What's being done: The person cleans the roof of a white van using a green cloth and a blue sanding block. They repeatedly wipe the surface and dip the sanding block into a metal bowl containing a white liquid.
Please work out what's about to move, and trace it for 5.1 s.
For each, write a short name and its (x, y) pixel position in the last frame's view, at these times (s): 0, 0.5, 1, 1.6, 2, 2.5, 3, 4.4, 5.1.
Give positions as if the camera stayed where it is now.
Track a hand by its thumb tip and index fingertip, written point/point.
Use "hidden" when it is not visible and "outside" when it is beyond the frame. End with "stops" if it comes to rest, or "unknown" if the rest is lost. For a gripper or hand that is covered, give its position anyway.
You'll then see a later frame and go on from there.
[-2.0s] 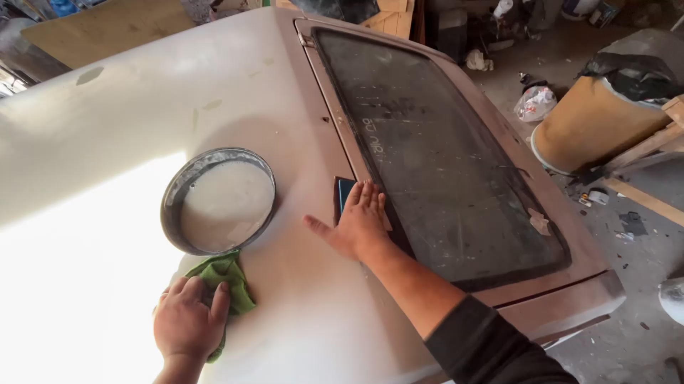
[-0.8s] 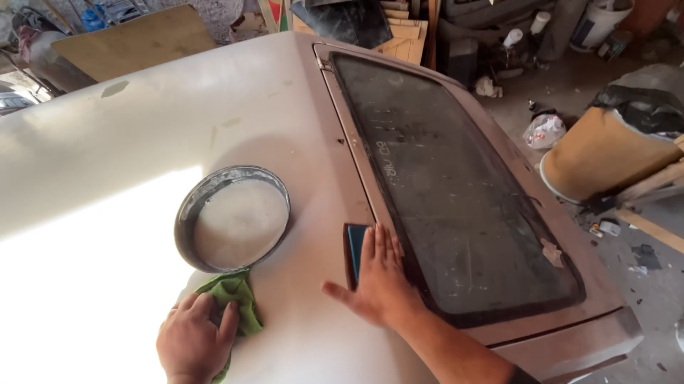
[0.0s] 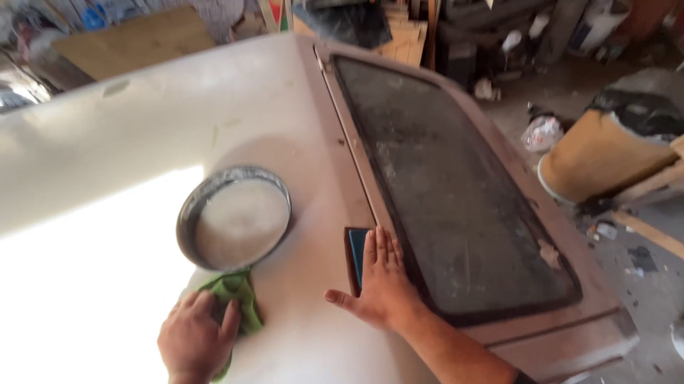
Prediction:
blue sanding block with black sandpaper: (363, 259) (364, 264) (367, 252) (368, 265) (366, 225) (365, 236) (366, 251) (366, 226) (368, 260)
right hand: (327, 298)/(375, 229) (333, 301)/(376, 233) (333, 283)/(375, 224) (333, 304)/(379, 235) (329, 249)/(373, 197) (328, 264)/(373, 205) (331, 282)/(376, 219) (324, 254)/(374, 200) (335, 301)/(376, 232)

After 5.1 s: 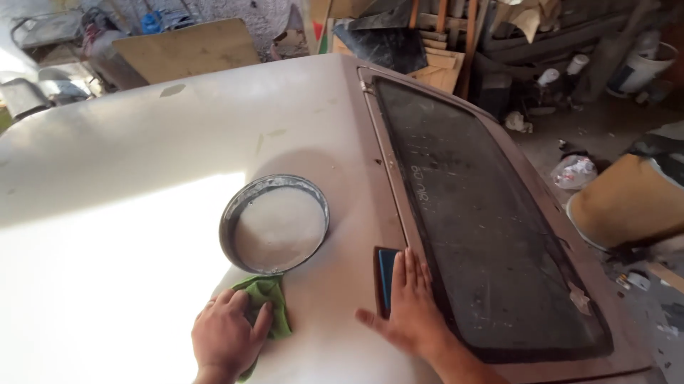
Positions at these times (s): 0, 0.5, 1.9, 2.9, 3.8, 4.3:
green cloth: (258, 313) (258, 313) (258, 313) (258, 313) (387, 287) (402, 272)
blue sanding block with black sandpaper: (393, 281) (392, 272) (396, 283) (392, 240) (471, 369) outside
left hand: (268, 306)/(249, 305) (268, 305)/(247, 308) (266, 305)/(246, 308) (269, 307)/(249, 315) (407, 309)/(409, 272) (423, 293)/(415, 259)
right hand: (357, 317)/(403, 253) (354, 306)/(402, 243) (357, 318)/(405, 255) (354, 257)/(402, 214) outside/(477, 365) outside

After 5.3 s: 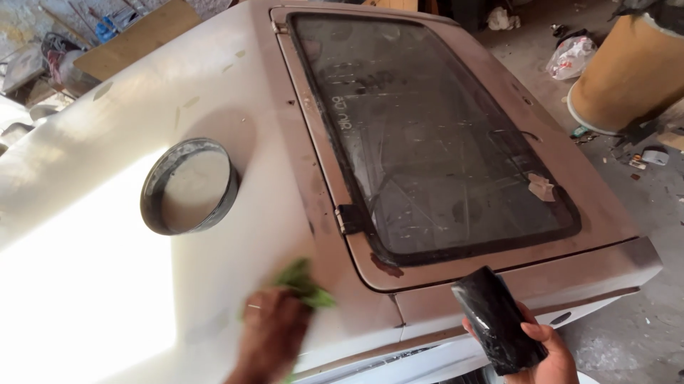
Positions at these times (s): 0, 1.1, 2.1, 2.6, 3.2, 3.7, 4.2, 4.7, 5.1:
green cloth: (291, 299) (276, 221) (178, 327) (161, 344) stops
blue sanding block with black sandpaper: (498, 320) (507, 339) (314, 264) (196, 197) (226, 177) (213, 182) (191, 187) (184, 171) (172, 176)
left hand: (306, 330)/(305, 316) (330, 246)/(297, 225) (212, 295)/(181, 267) (188, 305)/(163, 289) (182, 308)/(162, 296) (189, 307)/(161, 289) (184, 308)/(157, 290) stops
right hand: (530, 326)/(498, 295) (546, 358)/(503, 314) (340, 252)/(306, 231) (205, 203)/(195, 190) (229, 196)/(227, 152) (208, 185)/(201, 170) (176, 204)/(174, 170) (169, 168)/(174, 158) (151, 165)/(152, 165)

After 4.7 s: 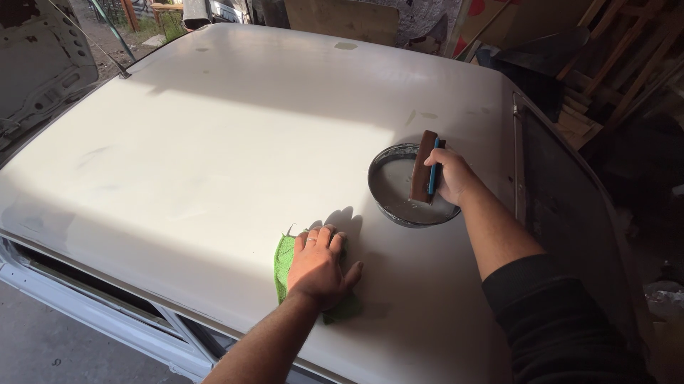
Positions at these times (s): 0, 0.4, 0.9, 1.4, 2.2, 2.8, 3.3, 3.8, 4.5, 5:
green cloth: (309, 277) (309, 277) (309, 277) (309, 277) (309, 277) (309, 277) (309, 277) (309, 277) (322, 274) (313, 253)
blue sanding block with black sandpaper: (427, 166) (430, 167) (422, 173) (419, 173) (420, 184) (417, 178) (421, 181) (432, 190) (442, 238) (403, 192)
left hand: (359, 265)/(340, 233) (359, 266)/(341, 233) (359, 266)/(341, 232) (360, 265)/(341, 232) (407, 167)/(410, 163) (399, 162)/(398, 163) (433, 184)/(414, 162) (429, 217)/(426, 184) (358, 263)/(337, 231) (335, 271)/(322, 224)
right hand: (428, 159)/(424, 150) (434, 151)/(415, 145) (427, 149)/(413, 159) (426, 146)/(418, 152) (410, 206)/(431, 151) (413, 218)/(433, 147) (417, 213)/(418, 162) (425, 205)/(438, 179) (435, 228)/(445, 212) (390, 206)/(404, 187)

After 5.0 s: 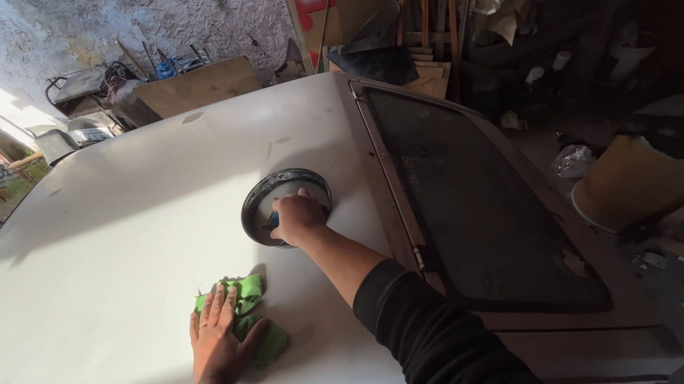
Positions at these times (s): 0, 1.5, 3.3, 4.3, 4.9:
green cloth: (242, 317) (239, 308) (251, 293) (213, 263) (218, 261)
blue sanding block with black sandpaper: (280, 220) (404, 210) (465, 264) (397, 212) (400, 213)
left hand: (264, 321)/(230, 288) (254, 310)/(232, 278) outside (247, 279)/(232, 248) (250, 287)/(235, 257)
right hand: (274, 238)/(280, 215) (409, 192)/(396, 200) (458, 245)/(450, 241) (387, 210)/(401, 195) (389, 210)/(402, 194)

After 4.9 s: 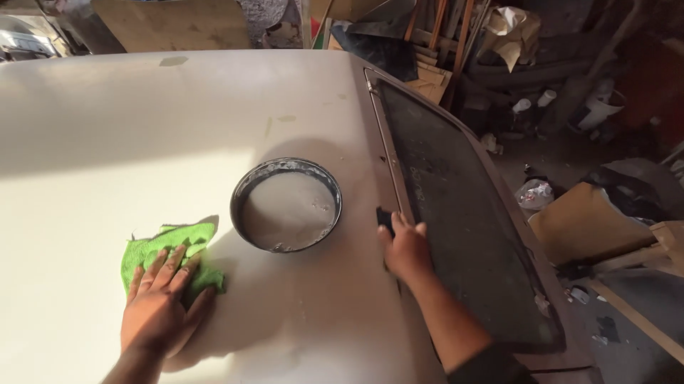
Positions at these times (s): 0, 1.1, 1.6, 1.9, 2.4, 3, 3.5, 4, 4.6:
green cloth: (173, 265) (176, 331) stops
blue sanding block with black sandpaper: (390, 231) (387, 220) (384, 227) (387, 225) (380, 246) (382, 239) (388, 221) (390, 224) (385, 216)
left hand: (210, 300)/(196, 261) (201, 371)/(200, 330) (199, 359)/(200, 327) (197, 357)/(199, 325) (200, 367)/(200, 332) (193, 370)/(197, 328) (193, 369)/(197, 331) (197, 366)/(200, 331) (201, 366)/(200, 327)
right hand: (380, 227)/(395, 211) (375, 221)/(394, 203) (377, 222)/(390, 203) (375, 216)/(389, 202) (383, 223)/(387, 211) (364, 228)/(391, 225) (376, 219)/(390, 214) stops

